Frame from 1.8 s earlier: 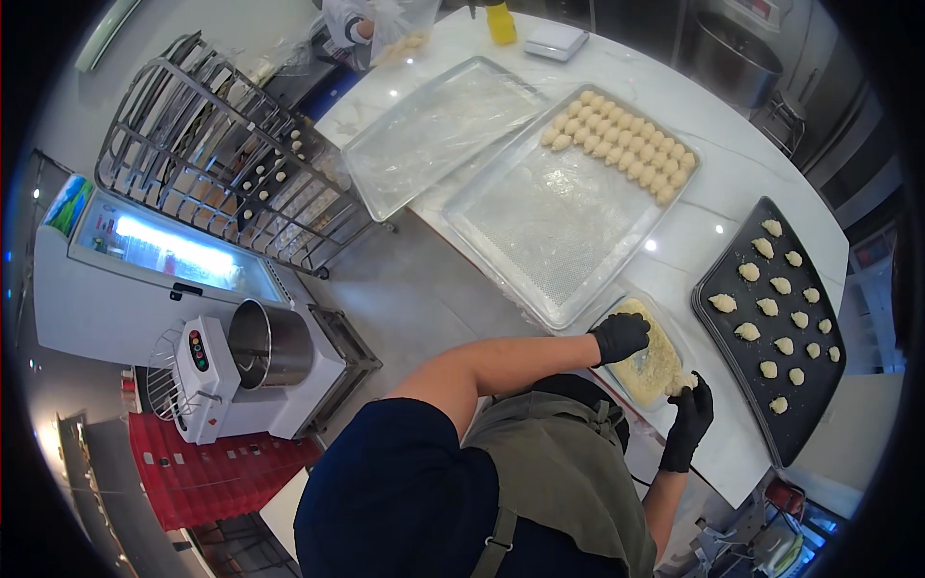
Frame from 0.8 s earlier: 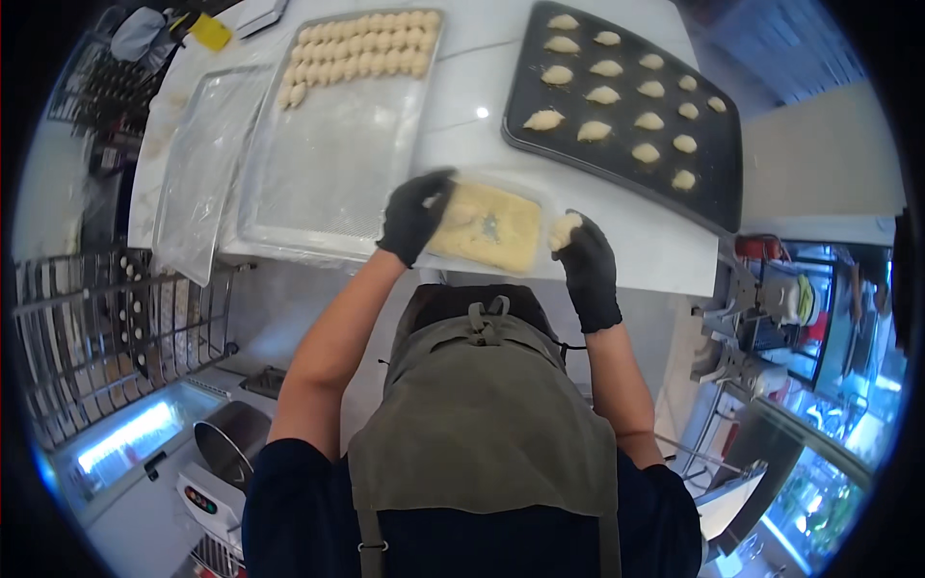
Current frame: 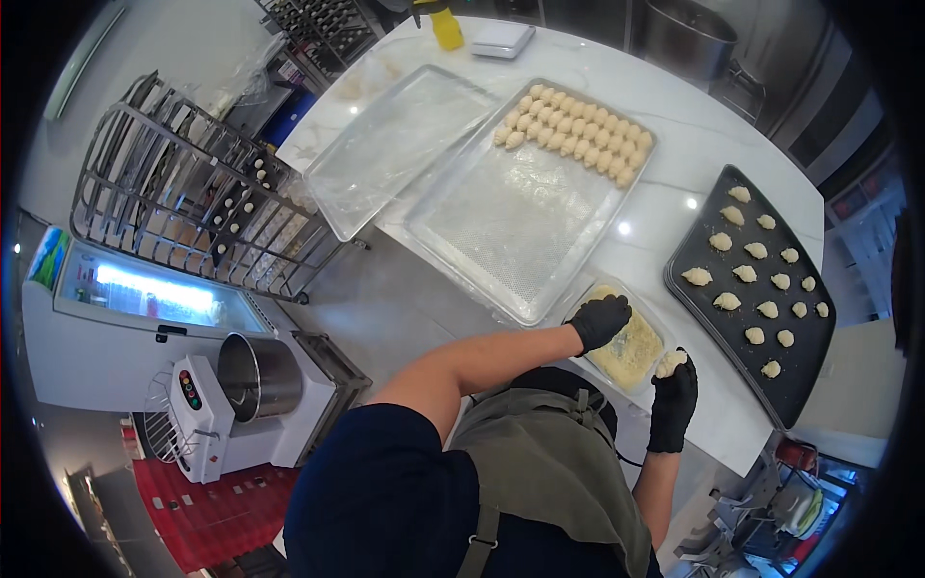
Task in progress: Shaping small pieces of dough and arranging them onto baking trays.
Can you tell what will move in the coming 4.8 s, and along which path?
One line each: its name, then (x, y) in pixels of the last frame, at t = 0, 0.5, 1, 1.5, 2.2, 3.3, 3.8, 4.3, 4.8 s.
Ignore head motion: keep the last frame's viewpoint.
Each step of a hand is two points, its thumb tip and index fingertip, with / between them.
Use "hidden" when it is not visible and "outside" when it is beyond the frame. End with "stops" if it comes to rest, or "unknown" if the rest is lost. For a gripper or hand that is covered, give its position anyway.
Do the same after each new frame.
small rolled dough piece: (671, 363) (665, 347) (649, 322) (656, 341) (711, 382) (817, 335) stops
small rolled dough piece: (624, 321) (634, 323) (627, 322) (615, 309) (626, 320) (804, 367) stops
left hand: (617, 321)/(619, 314) (623, 321)/(635, 306) (618, 323)/(627, 311) (614, 323)/(626, 307) (614, 340)/(635, 319) (794, 369)/(803, 353) (781, 386)/(802, 374) (511, 153)/(502, 143) (507, 151)/(501, 138)
right hand: (681, 365)/(677, 348) (669, 355)/(674, 334) (650, 328)/(656, 307) (659, 341)/(661, 327) (707, 390)/(722, 375) (809, 381)/(820, 366) (822, 391)/(822, 379) (680, 306)/(680, 277) (528, 154)/(519, 143)

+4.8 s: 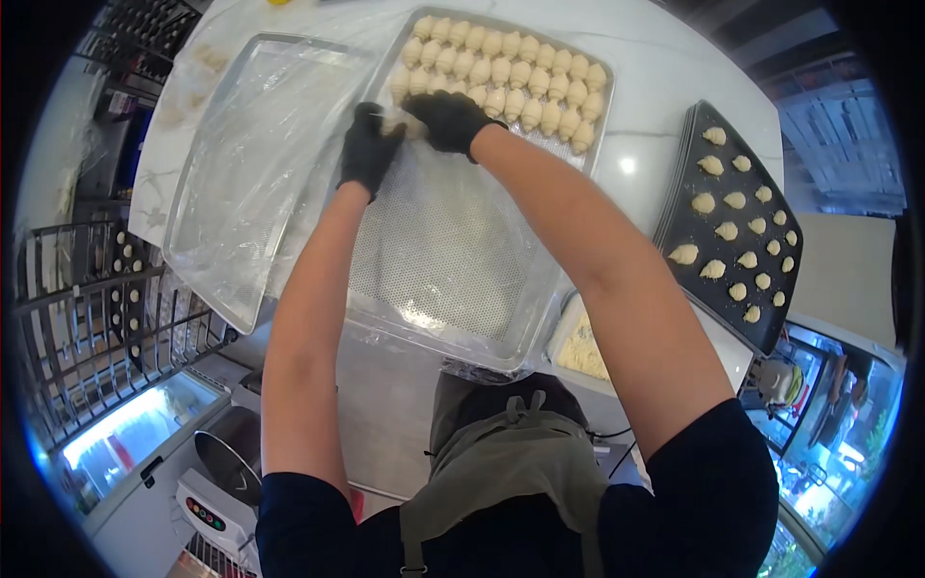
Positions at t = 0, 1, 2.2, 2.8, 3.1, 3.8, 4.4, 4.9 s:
small rolled dough piece: (390, 123) (535, 321) (584, 358) (585, 374) (594, 382) (620, 354) hidden hidden
small rolled dough piece: (413, 124) (693, 350) hidden hidden hidden (653, 333) (703, 376) (699, 369)
left hand: (396, 128)/(381, 110) (545, 321)/(542, 303) (580, 369)/(577, 333) (579, 384)/(582, 353) (588, 390)/(591, 359) (610, 363)/(616, 335) (621, 348)/(632, 325) (628, 348)/(649, 334)
right hand: (429, 126)/(413, 114) (691, 358)/(698, 338) (619, 360)/(611, 347) (598, 354)/(597, 339) (598, 345)/(597, 332) (654, 353)/(650, 334) (704, 389)/(706, 364) (700, 383)/(702, 359)

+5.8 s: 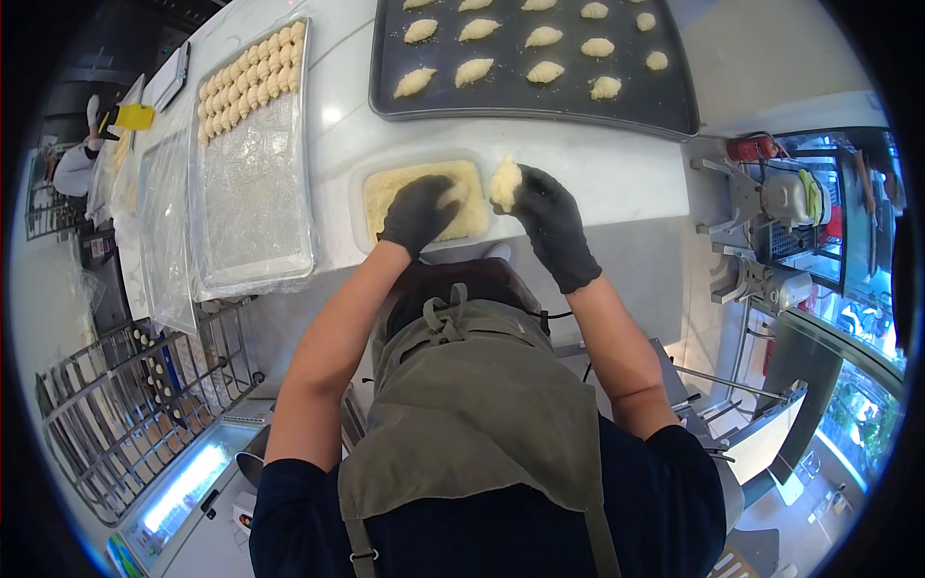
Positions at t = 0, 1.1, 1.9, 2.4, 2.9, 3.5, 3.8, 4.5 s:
small rolled dough piece: (452, 195) (427, 195) (410, 182) (412, 202) (348, 210) (291, 141) (331, 97) (381, 15)
small rolled dough piece: (504, 184) (459, 178) (466, 202) (632, 146) outside stops
black baking tray: (536, 35) (536, 35) (536, 35) (536, 35) (533, 38) (539, 31) (542, 36) (589, 62)
left hand: (448, 205)/(446, 181) (400, 215)/(404, 179) (392, 202)/(401, 172) (422, 215)/(425, 177) (381, 203)/(368, 181) (307, 132)/(302, 123) (345, 81)/(343, 75) (377, 14)/(371, 0)
right hand: (518, 199)/(511, 174) (431, 203)/(434, 173) (458, 211)/(454, 192) (644, 152)/(635, 138) (684, 106)/(678, 98) (678, 101)/(678, 80) (692, 113)/(698, 123) (723, 139)/(720, 150)

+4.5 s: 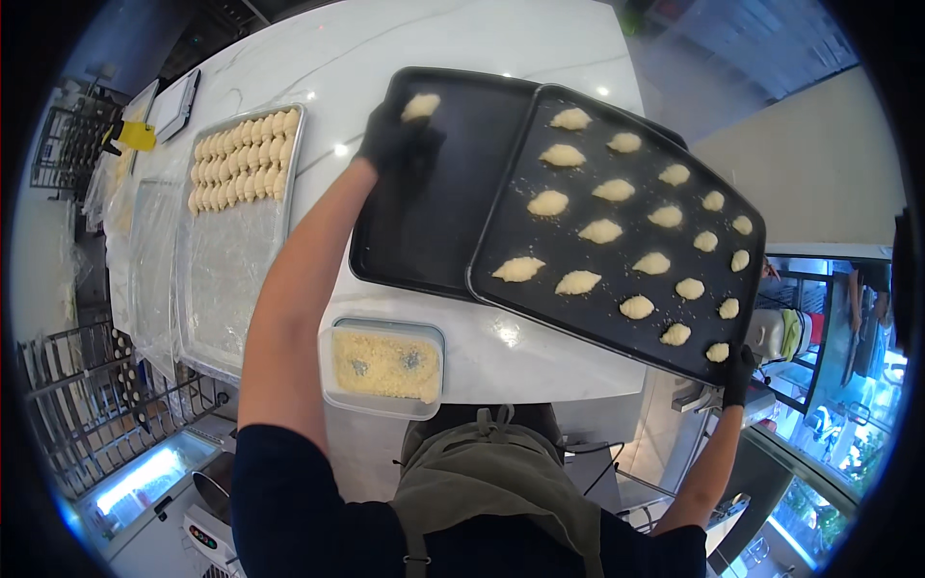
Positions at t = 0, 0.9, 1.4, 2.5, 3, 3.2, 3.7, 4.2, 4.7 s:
small rolled dough piece: (421, 107) (430, 106) (435, 105) (447, 103) (472, 112) stops
small rolled dough piece: (194, 202) (194, 202) (194, 202) (194, 202) (194, 202) (194, 202) (218, 189) (215, 347) (222, 365)
small rolled dough piece: (202, 199) (202, 199) (202, 199) (202, 199) (202, 199) (202, 199) (202, 199) (217, 205) (290, 309)
black baking tray: (629, 231) (627, 137) (497, 8) (501, 19) stops
black baking tray: (455, 195) (455, 195) (455, 195) (515, 199) (566, 214) stops
left hand: (417, 120)/(413, 97) (429, 81)/(462, 67) (347, 42)/(356, 40) (451, 108)/(454, 87) (315, 206)/(309, 188) (216, 234)/(210, 231) (227, 194)/(223, 186) (236, 346)/(238, 330) (232, 359)/(249, 331)
right hand: (729, 335)/(723, 341) (744, 252)/(736, 257) (643, 74)/(642, 85) (550, 104)/(572, 114) (621, 180)/(615, 165) (608, 268)/(595, 252) (235, 201)/(243, 180) (229, 206)/(225, 193) (337, 321)/(335, 279)

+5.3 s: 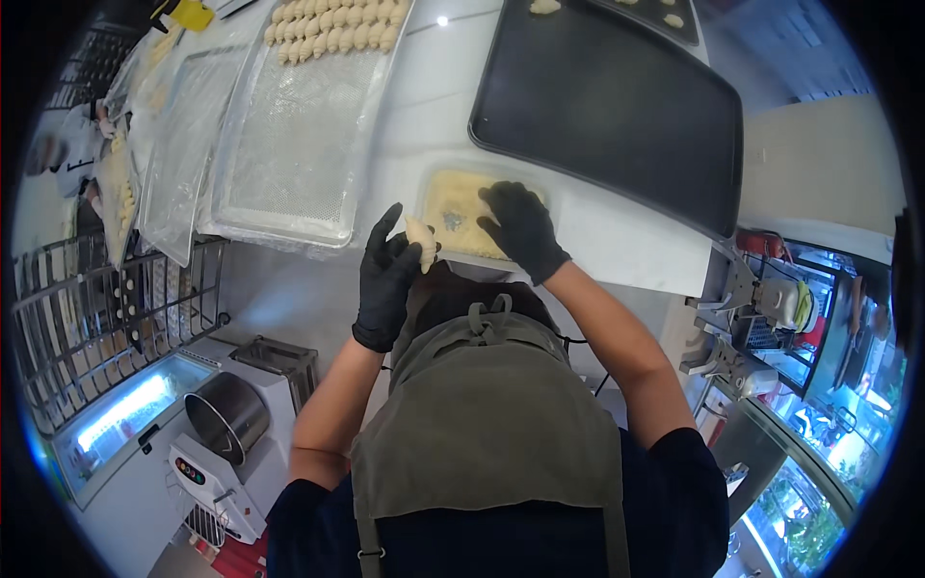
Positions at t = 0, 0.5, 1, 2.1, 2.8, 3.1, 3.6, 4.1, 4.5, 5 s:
small rolled dough piece: (421, 241) (393, 247) (397, 245) (413, 225) hidden hidden hidden (476, 210) (477, 209) (489, 209)
small rolled dough piece: hidden hidden hidden (486, 203) (570, 241) (561, 240) (567, 239) (563, 241) (564, 240) (520, 212)
left hand: (416, 252)/(403, 210) (396, 260)/(382, 221) (397, 259)/(384, 220) (416, 245)/(405, 203) (486, 216)/(483, 183) (475, 217)/(489, 189) (465, 222)/(472, 198) (463, 214)/(469, 193) (469, 216)/(472, 196) (472, 214)/(480, 188)
right hand: (492, 221)/(487, 193) (480, 220)/(477, 202) (476, 227)/(475, 208) (493, 219)/(485, 198) (579, 258)/(582, 224) (568, 260)/(573, 224) (576, 255)/(580, 219) (571, 256)/(574, 222) (572, 256)/(575, 225) (529, 230)/(537, 196)

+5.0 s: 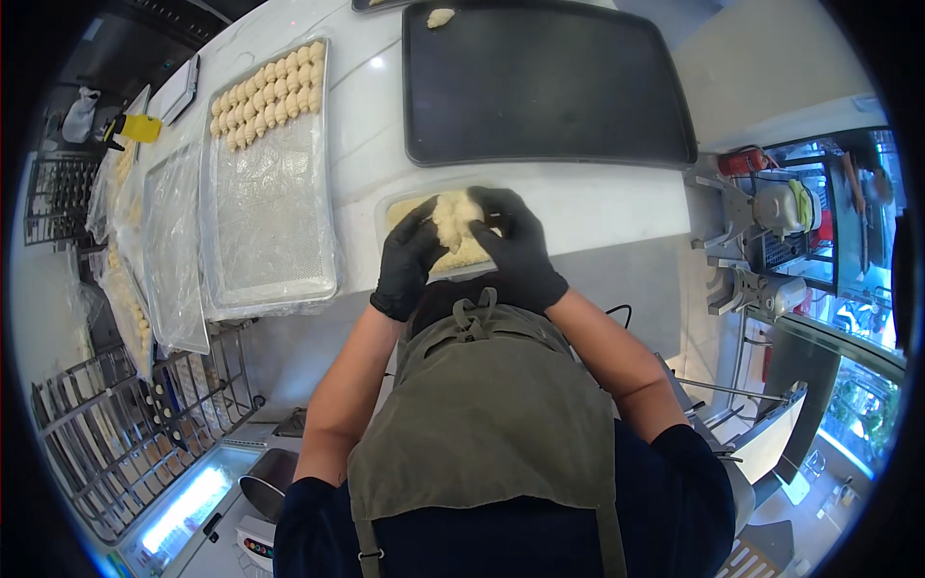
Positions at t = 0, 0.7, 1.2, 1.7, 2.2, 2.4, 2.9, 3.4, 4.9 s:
small rolled dough piece: (445, 220) (439, 228) (417, 219) (412, 221) (453, 56) (449, 50) (438, 51) stops
small rolled dough piece: (467, 211) (465, 211) (469, 213) (473, 214) (482, 228) (486, 234) (457, 212) hidden (443, 88)
left hand: (432, 230)/(432, 204) (431, 236)/(430, 205) (418, 229)/(414, 189) (416, 239)/(416, 202) (457, 66)/(453, 48) (453, 59)/(449, 41) (473, 243)/(445, 194) (441, 268)/(434, 223) (447, 92)/(435, 64)
right hand: (483, 225)/(478, 192) (473, 223)/(463, 198) (468, 226)/(459, 207) (478, 228)/(477, 206) (492, 242)/(485, 217) (506, 239)/(492, 213) (484, 227)/(457, 197) (434, 293)/(408, 247) (518, 148)/(515, 121)

